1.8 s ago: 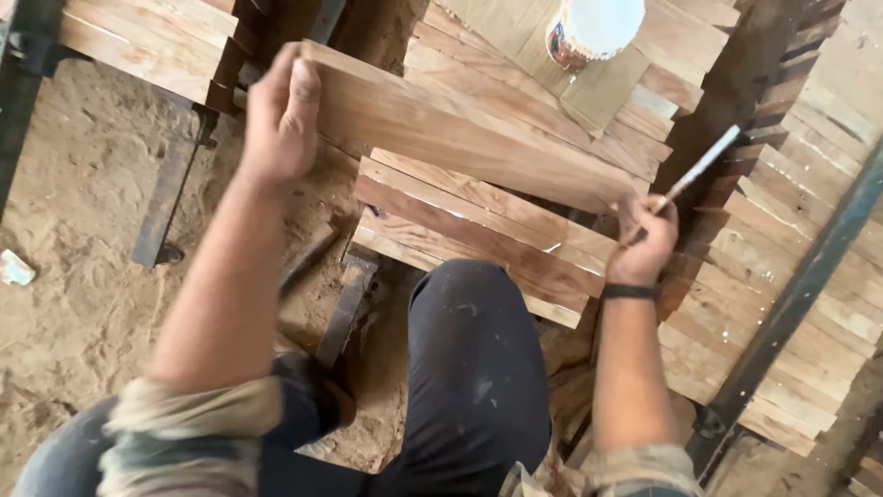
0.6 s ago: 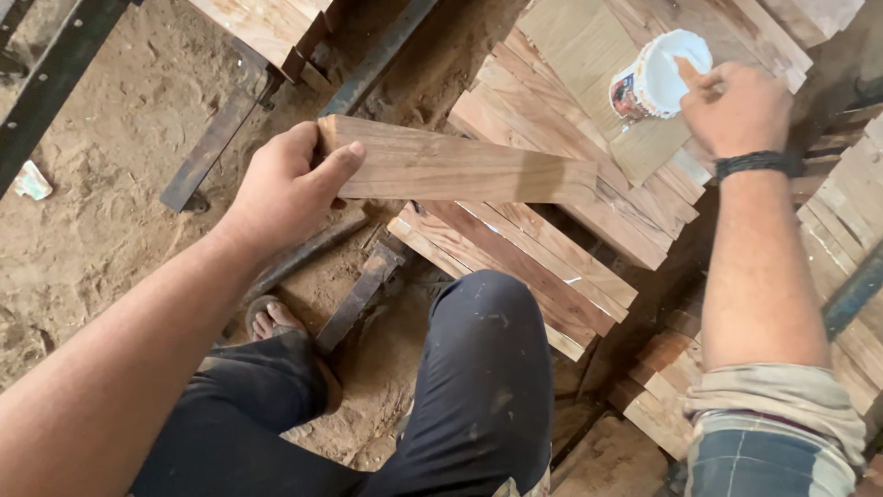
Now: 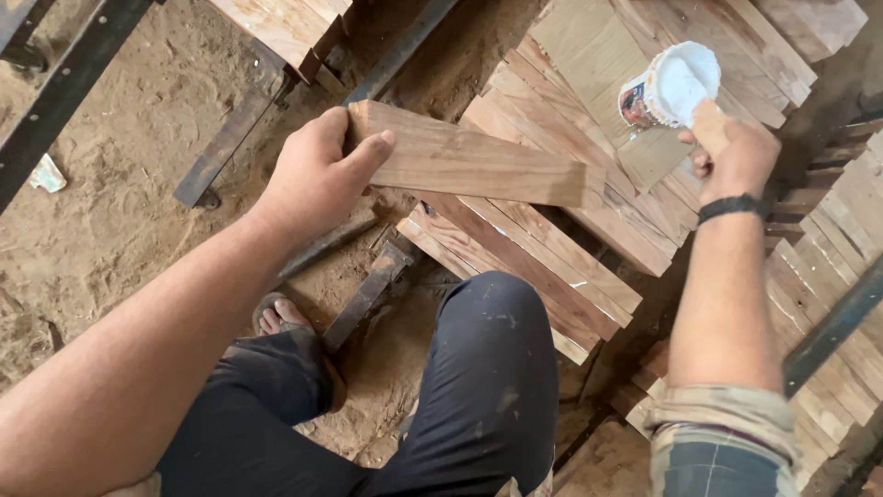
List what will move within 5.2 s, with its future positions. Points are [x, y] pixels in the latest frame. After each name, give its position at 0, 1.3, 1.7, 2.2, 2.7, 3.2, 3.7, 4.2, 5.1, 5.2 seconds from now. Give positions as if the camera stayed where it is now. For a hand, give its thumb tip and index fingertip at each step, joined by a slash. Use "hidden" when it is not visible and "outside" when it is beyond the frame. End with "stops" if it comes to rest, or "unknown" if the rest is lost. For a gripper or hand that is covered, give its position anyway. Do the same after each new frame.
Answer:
brown wooden plank: [472, 162] [512, 171] [518, 167] [495, 163] [482, 160] [476, 155] [477, 157] [470, 159] [497, 160] [501, 160]
glue-coated wooden spreader: [704, 117] [566, 202] [549, 216] [560, 209] [573, 225] [557, 226] [547, 213] [545, 225] [570, 217] [551, 203]
left hand: [387, 139]/[353, 154] [427, 197]/[409, 81] [435, 193]/[415, 80] [403, 185]/[384, 85] [381, 178]/[363, 84] [373, 174]/[353, 82] [371, 175]/[348, 79] [365, 182]/[343, 86] [397, 179]/[382, 69] [405, 182]/[390, 72]
right hand: [702, 114]/[696, 120] [562, 249]/[574, 218] [551, 261]/[562, 227] [556, 244]/[566, 213] [568, 251]/[577, 218] [554, 248]/[570, 221] [552, 236]/[562, 210] [552, 257]/[564, 230] [562, 239]/[574, 215] [538, 237]/[549, 211]

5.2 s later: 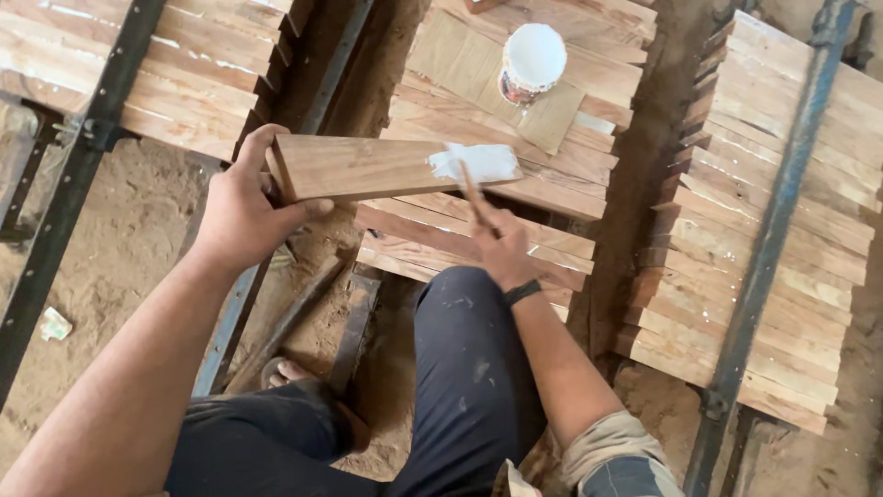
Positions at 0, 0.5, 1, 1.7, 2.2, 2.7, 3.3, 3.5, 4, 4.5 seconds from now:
glue-coated wooden spreader: [472, 191] [495, 190] [471, 190] [552, 66] [549, 72] [564, 127] [471, 191] [466, 195] [390, 201] [458, 192]
left hand: [323, 209]/[279, 131] [336, 207]/[297, 121] [332, 211]/[291, 121] [309, 219]/[267, 136] [310, 214]/[266, 131] [301, 224]/[263, 143] [345, 204]/[304, 122] [349, 208]/[310, 122] [351, 201]/[310, 116] [342, 202]/[305, 117]
right hand: [473, 223]/[474, 198] [482, 210]/[487, 178] [476, 222]/[474, 189] [545, 69]/[560, 66] [548, 55]/[543, 61] [578, 130]/[565, 122] [491, 223]/[482, 200] [480, 230]/[476, 203] [427, 242]/[417, 210] [476, 229]/[472, 204]

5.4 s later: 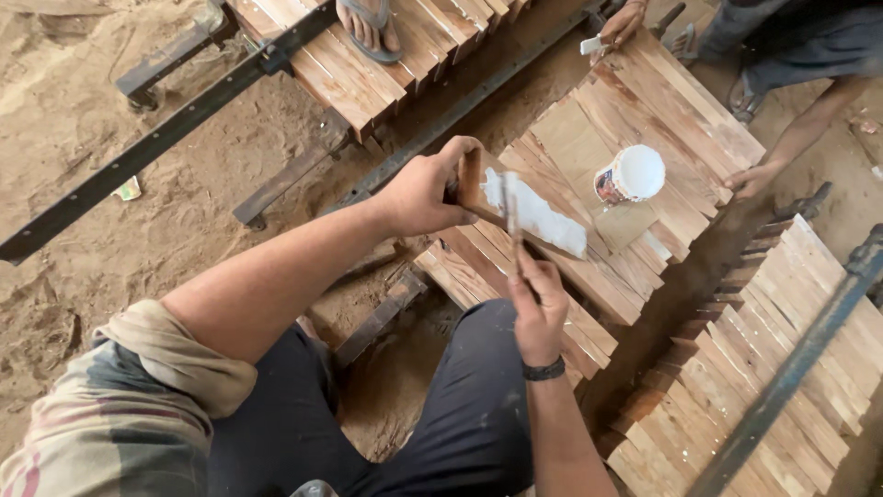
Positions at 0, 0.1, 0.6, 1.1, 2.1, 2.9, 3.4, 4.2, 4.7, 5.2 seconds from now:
brown wooden plank: [527, 211] [528, 210] [523, 209] [522, 209] [514, 211] [505, 212] [502, 213] [480, 218] [541, 267] [541, 264]
glue-coated wooden spreader: [516, 232] [507, 228] [487, 221] [494, 258] [580, 275] [575, 278] [550, 288] [611, 225] [673, 369] [669, 374]
left hand: [470, 222]/[477, 147] [472, 220]/[478, 145] [469, 222]/[474, 148] [463, 222]/[467, 149] [437, 222]/[445, 146] [419, 219]/[430, 146] [409, 214]/[422, 142] [368, 195]/[369, 172] [445, 221]/[445, 182] [471, 203]/[462, 185]
right hand: [515, 279]/[524, 252] [511, 277]/[518, 250] [494, 267]/[501, 240] [499, 293]/[506, 264] [564, 293]/[575, 275] [565, 295]/[579, 279] [548, 302]/[556, 281] [590, 228]/[588, 231] [635, 329]/[638, 336] [637, 350]/[641, 343]

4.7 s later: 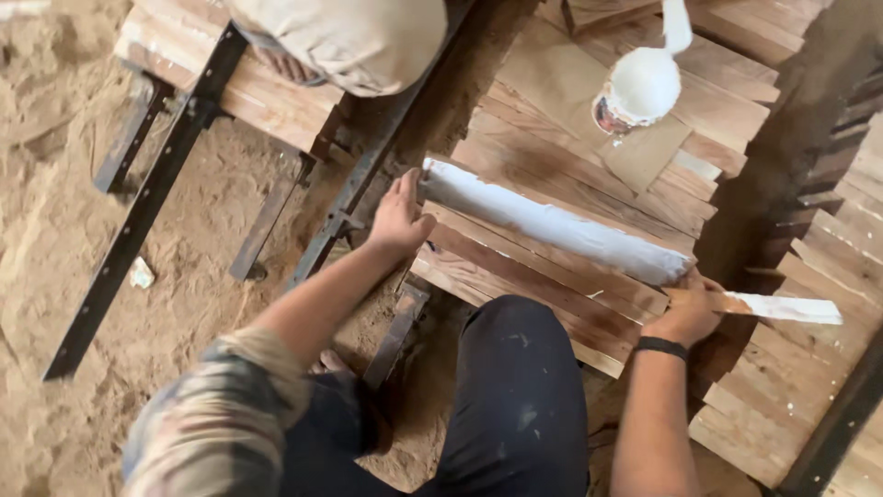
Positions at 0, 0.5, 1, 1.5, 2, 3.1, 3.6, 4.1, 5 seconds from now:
brown wooden plank: [555, 228] [557, 222] [562, 237] [565, 234] [562, 233] [570, 237] [573, 246] [573, 246] [558, 231]
glue-coated wooden spreader: [756, 305] [752, 312] [730, 312] [720, 301] [720, 301] [730, 305] [688, 340] [659, 342] [626, 244]
left hand: [428, 213]/[416, 168] [453, 181]/[443, 160] [455, 183]/[448, 171] [454, 182]/[446, 167] [454, 191]/[445, 173] [468, 215]/[453, 170] [482, 213]/[485, 184] [487, 221]/[499, 186] [473, 222]/[478, 180]
right hand: [696, 266]/[703, 274] [704, 290]/[709, 280] [683, 300]/[684, 286] [676, 276]/[680, 267] [682, 293]/[678, 283] [689, 293]/[688, 282] [659, 333]/[665, 318] [625, 359]/[606, 350] [620, 261]/[631, 252]

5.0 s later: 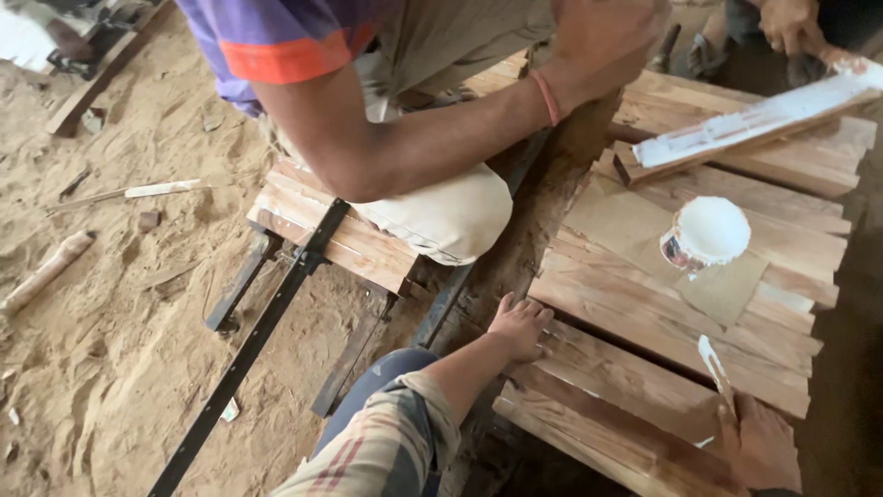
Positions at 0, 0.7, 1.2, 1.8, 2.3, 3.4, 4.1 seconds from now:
left hand: [547, 355]/[548, 312] [542, 360]/[543, 322] [544, 431]/[566, 379] [541, 433]/[574, 405] [531, 317]/[507, 298] [526, 327]/[520, 330] [547, 405]/[548, 341]

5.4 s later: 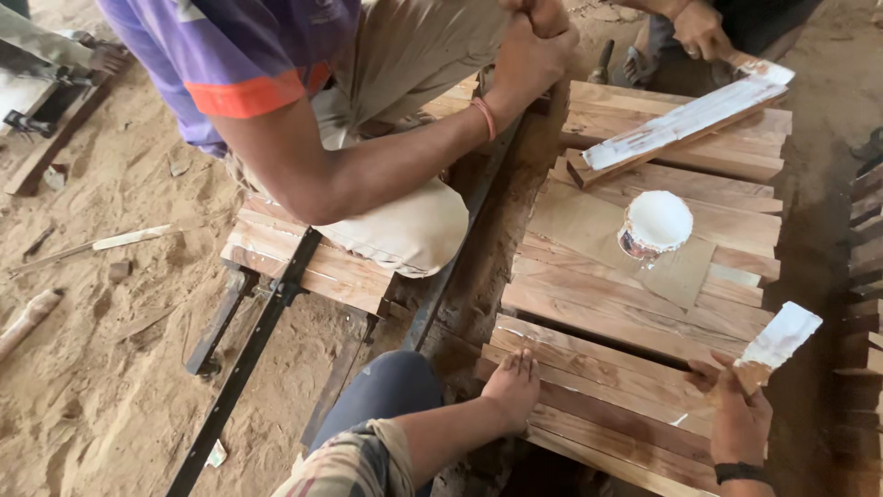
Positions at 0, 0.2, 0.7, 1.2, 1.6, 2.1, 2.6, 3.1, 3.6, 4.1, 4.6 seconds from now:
glue-coated wooden spreader: [762, 356] [757, 362] outside outside outside outside outside outside outside outside outside
left hand: [525, 432]/[533, 359] [525, 430]/[533, 358] [532, 424]/[541, 355] [540, 421]/[548, 354] [540, 416]/[544, 354] [534, 430]/[542, 358] [536, 423]/[541, 355] [534, 427]/[542, 356] stops
right hand: [730, 369]/[715, 357] [722, 374]/[704, 364] outside/[861, 401] outside/[875, 371] outside outside/[844, 352] outside/[808, 383] outside/[836, 412] outside/[839, 409] outside/[852, 430] outside

